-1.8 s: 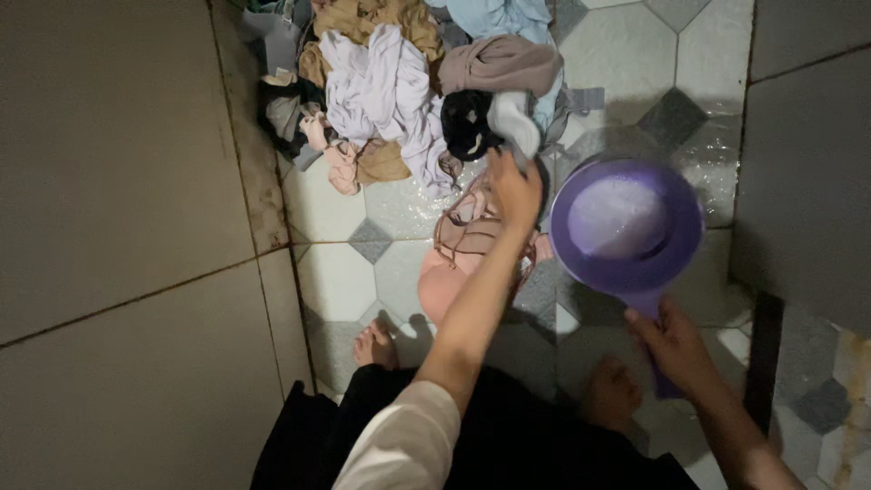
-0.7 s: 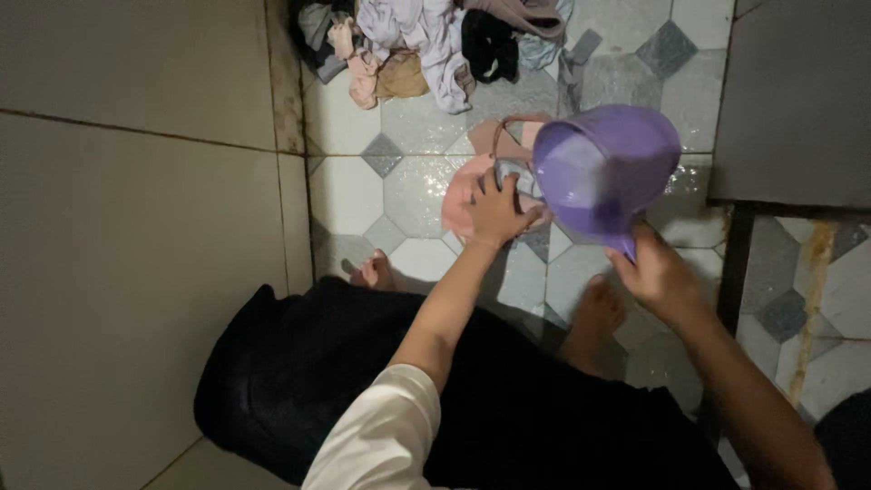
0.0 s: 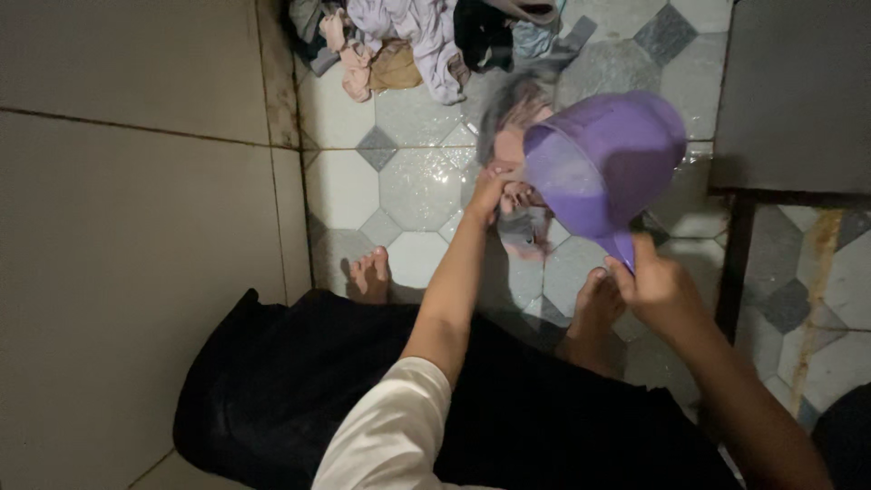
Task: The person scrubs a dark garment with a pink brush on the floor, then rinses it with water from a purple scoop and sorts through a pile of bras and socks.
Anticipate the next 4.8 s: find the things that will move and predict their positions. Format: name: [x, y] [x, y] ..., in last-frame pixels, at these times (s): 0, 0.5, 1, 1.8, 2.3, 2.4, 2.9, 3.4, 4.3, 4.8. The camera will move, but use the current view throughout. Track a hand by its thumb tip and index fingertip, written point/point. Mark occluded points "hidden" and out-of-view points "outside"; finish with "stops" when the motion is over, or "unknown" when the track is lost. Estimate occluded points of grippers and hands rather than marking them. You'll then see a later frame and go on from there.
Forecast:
purple plastic water scoop: [604, 166] [653, 155] [633, 158] [702, 144] [708, 138] stops
grey bra: [506, 120] [521, 121] [530, 130] [532, 138] [526, 147] [524, 143] [511, 165] [512, 179] [435, 149] [519, 187]
peach-pink bra: [517, 170] [549, 139] [476, 159] [480, 171] [474, 169] [471, 160] [467, 169] [486, 181] [396, 144] [421, 163]
left hand: [516, 176]/[523, 168] [519, 177]/[517, 150] [572, 190]/[550, 146] [606, 195]/[586, 151] [504, 184]/[492, 156] [486, 185]/[478, 163] [460, 197]/[459, 173] [468, 223]/[471, 189] [440, 197]/[441, 187] [495, 243]/[485, 167]
right hand: [610, 263]/[629, 243] [650, 244]/[657, 245] [631, 251]/[650, 243] [678, 224]/[680, 229] [658, 218]/[682, 217] [628, 224]/[643, 223] [574, 264]/[579, 243] [554, 211]/[569, 204] [453, 156]/[464, 150] [548, 198]/[543, 187]

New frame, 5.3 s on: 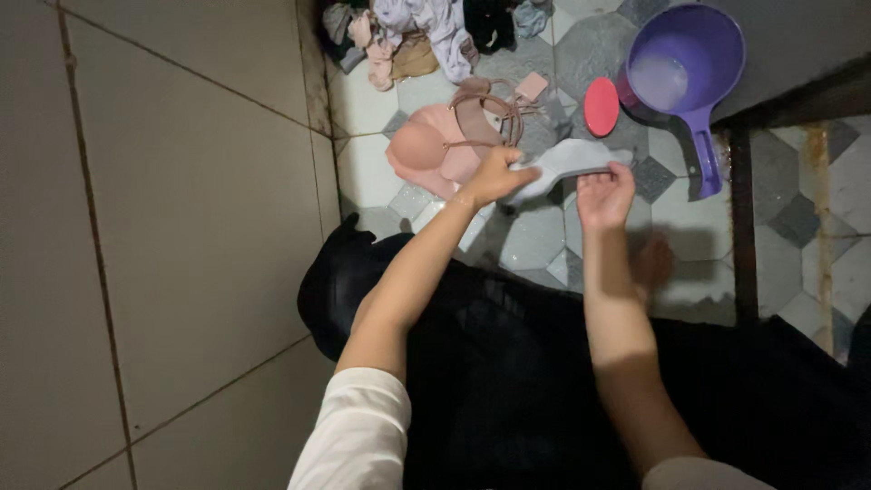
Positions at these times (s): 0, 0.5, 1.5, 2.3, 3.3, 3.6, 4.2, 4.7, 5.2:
grey bra: [569, 161] [583, 157] [560, 162] [551, 206] [544, 212] [559, 213] [554, 205] [544, 207] [542, 208]
pink oval scrub brush: [602, 106] [602, 106] [606, 100] [585, 213] [559, 202] [603, 210] [585, 206] [568, 196] [571, 192]
left hand: [540, 173]/[517, 177] [536, 166]/[528, 153] [554, 172]/[560, 152] [521, 230]/[525, 206] [514, 234]/[522, 216] [515, 236]/[525, 217] [513, 236]/[524, 219] stops
right hand: [615, 164]/[613, 160] [631, 171]/[630, 163] [578, 116]/[611, 98] [563, 228]/[587, 204] [540, 220]/[556, 191] [576, 217]/[597, 193] [566, 214]/[587, 200] [552, 211]/[567, 187] [567, 190]/[584, 200]

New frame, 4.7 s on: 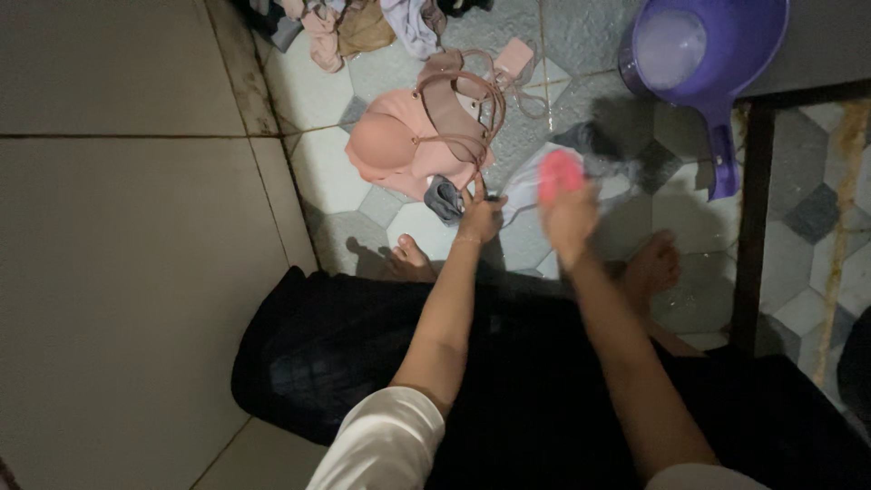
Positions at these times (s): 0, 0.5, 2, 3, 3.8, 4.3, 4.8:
grey bra: [531, 178] [529, 179] [564, 176] [565, 173] [551, 179] stops
pink oval scrub brush: [559, 177] [562, 166] [526, 205] [531, 199] [600, 145] [622, 147] [608, 155]
left hand: [500, 215]/[508, 197] [502, 214]/[511, 200] [497, 200]/[494, 190] stops
right hand: [542, 198]/[558, 166] [557, 166]/[578, 173] [523, 220]/[520, 202] [528, 211]/[533, 178] [575, 162]/[601, 138] [586, 165]/[605, 152] [588, 172]/[609, 141]

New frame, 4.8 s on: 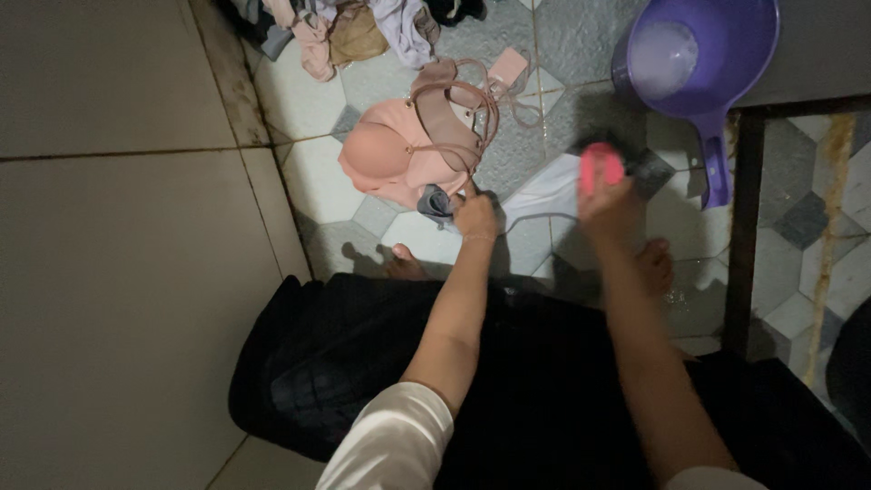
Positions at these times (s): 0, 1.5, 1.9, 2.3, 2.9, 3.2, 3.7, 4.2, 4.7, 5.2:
grey bra: [548, 189] [546, 174] [530, 180] [534, 182] [550, 176] [522, 187] [524, 184] [530, 186] [528, 191] [524, 194]
pink oval scrub brush: [600, 167] [547, 201] [563, 190] [570, 182] [520, 199] [547, 178] [556, 187] [588, 242] stops
left hand: [487, 207]/[485, 204] [525, 208]/[520, 198] [493, 198]/[485, 177] [492, 208]/[489, 185] [495, 206]/[494, 186] [493, 204]/[496, 188] [494, 202]/[496, 183] [509, 210]/[500, 188] [515, 220]/[510, 198] [519, 239]/[508, 213]
right hand: [581, 184]/[601, 154] [538, 223]/[547, 190] [549, 217]/[560, 185] [555, 203]/[570, 167] [519, 221]/[510, 192] [532, 197]/[544, 165] [537, 198]/[565, 161] [760, 317]/[777, 193] [553, 355]/[574, 236] [471, 337]/[490, 200]

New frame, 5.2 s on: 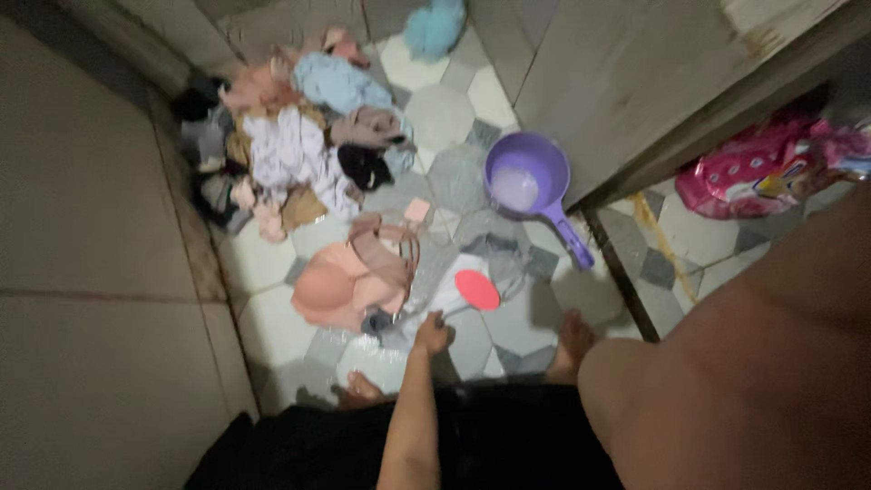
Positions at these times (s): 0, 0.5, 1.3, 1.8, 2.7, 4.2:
grey bra: [450, 284] [453, 277] [452, 281] [454, 286] [471, 282] [470, 282]
pink oval scrub brush: [478, 290] [478, 290] [470, 273] [469, 273] [518, 250] [504, 244]
left hand: [454, 321]/[443, 303] [452, 309]/[445, 290] [460, 314]/[440, 289] [460, 321]/[439, 295] [451, 322]/[438, 295] [454, 314]/[416, 294]
right hand: [356, 299]/[360, 227] [406, 299]/[413, 220] [461, 281]/[475, 245] [461, 290]/[464, 258] [504, 263]/[523, 264] [491, 258]/[514, 256]

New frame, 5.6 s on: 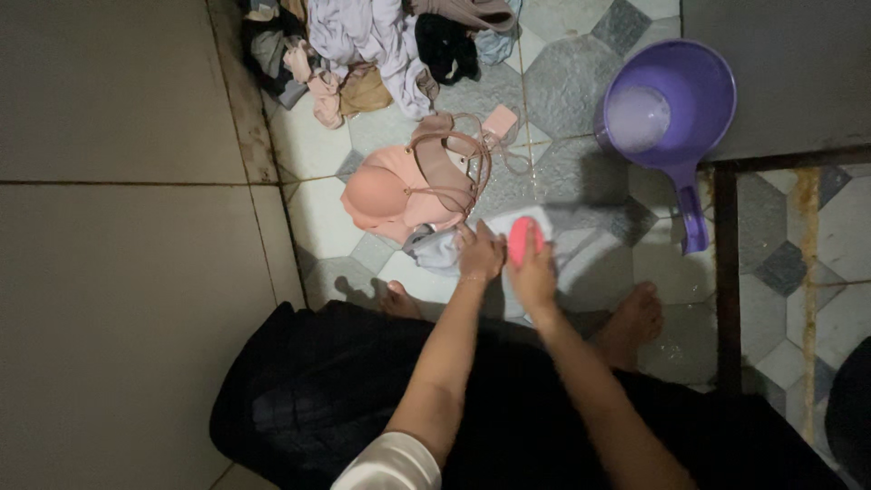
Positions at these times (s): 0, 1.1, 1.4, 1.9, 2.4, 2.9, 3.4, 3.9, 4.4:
grey bra: [506, 234] [503, 235] [507, 236] [518, 233] [511, 234] [511, 234] [507, 237] [487, 237] [492, 240]
pink oval scrub brush: [525, 241] [494, 247] [493, 247] [504, 242] [622, 221] [619, 220] [545, 226] [506, 229] [582, 218]
left hand: [503, 242]/[477, 218] [513, 243]/[491, 210] [512, 242]/[489, 209] [493, 229]/[489, 220] [488, 243]/[493, 210] [484, 245]/[489, 213] [484, 249]/[485, 213] [478, 244]/[480, 212] [463, 228]/[459, 219]
right hand: [505, 257]/[527, 223] [645, 220]/[639, 221] [629, 219]/[648, 213] [492, 257]/[499, 220] [592, 223]/[619, 205] [583, 225]/[597, 209] [524, 233]/[537, 210] [513, 222]/[520, 212] [558, 225]/[604, 211]

